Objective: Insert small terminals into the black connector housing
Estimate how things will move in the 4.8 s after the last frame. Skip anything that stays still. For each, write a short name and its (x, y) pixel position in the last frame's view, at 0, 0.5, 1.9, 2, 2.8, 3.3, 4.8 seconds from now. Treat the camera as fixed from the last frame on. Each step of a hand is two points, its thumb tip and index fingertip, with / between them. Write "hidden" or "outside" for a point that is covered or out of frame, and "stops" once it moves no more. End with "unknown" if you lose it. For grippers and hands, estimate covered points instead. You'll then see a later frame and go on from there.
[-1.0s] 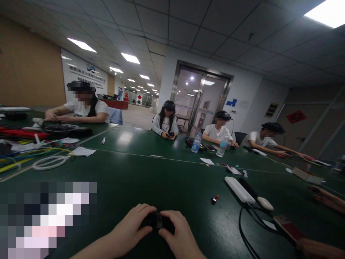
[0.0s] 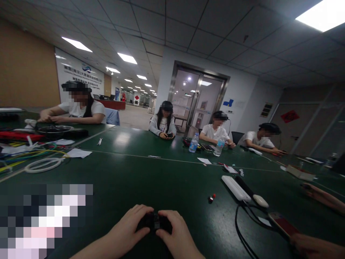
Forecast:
small metal terminal: (157, 224) (157, 224) (157, 224) (157, 224) (157, 225) (157, 225) (183, 199)
right hand: (161, 235)/(158, 214) (161, 235)/(159, 214) (161, 235)/(159, 214) (162, 234)/(159, 213) (159, 235)/(154, 221) (162, 232)/(153, 224) (186, 201)/(184, 196)

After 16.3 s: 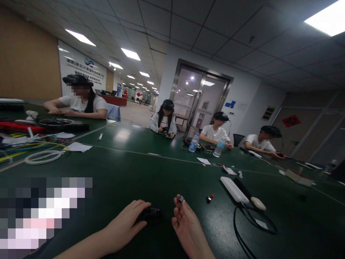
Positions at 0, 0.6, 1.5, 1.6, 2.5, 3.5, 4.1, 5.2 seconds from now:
small metal terminal: (181, 199) (164, 211) (155, 221) stops
left hand: (145, 223)/(152, 206) (145, 223)/(153, 206) (145, 224)/(154, 208) (145, 224)/(154, 208) (145, 227)/(153, 207) (145, 226)/(151, 214) (145, 226)/(152, 211) (145, 226)/(153, 210)
right hand: (183, 200)/(180, 198) (163, 216)/(161, 207) (156, 226)/(150, 218) (156, 226)/(150, 218) (162, 229)/(159, 206) (159, 231)/(155, 213) (159, 231)/(154, 215) (159, 232)/(153, 218)

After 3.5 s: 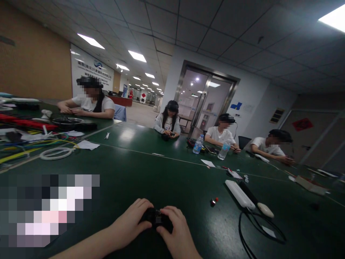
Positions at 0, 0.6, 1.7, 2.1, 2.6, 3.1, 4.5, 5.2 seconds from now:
right hand: (163, 230)/(159, 212) (163, 230)/(158, 215) (162, 231)/(157, 217) (162, 231)/(157, 218) (162, 230)/(157, 218) (162, 229)/(157, 217) (161, 229)/(157, 217) (157, 226)/(154, 219)

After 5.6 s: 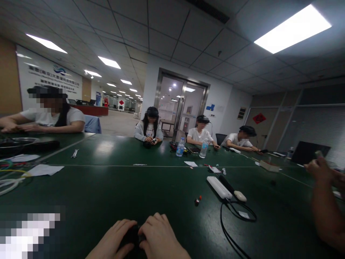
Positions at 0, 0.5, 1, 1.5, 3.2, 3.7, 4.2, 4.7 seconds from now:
black connector housing: (134, 237) (133, 235) (134, 233) (136, 233) hidden hidden (137, 229) (139, 224)
small metal terminal: hidden hidden (143, 231) (164, 207) (169, 204) (174, 201) (171, 207) (162, 207)
right hand: (140, 244)/(137, 237) (138, 248)/(137, 239) (145, 239)/(142, 230) (166, 209)/(164, 208) (173, 203)/(169, 204) (177, 201)/(174, 200) (174, 206)/(173, 205) (165, 206)/(164, 204)

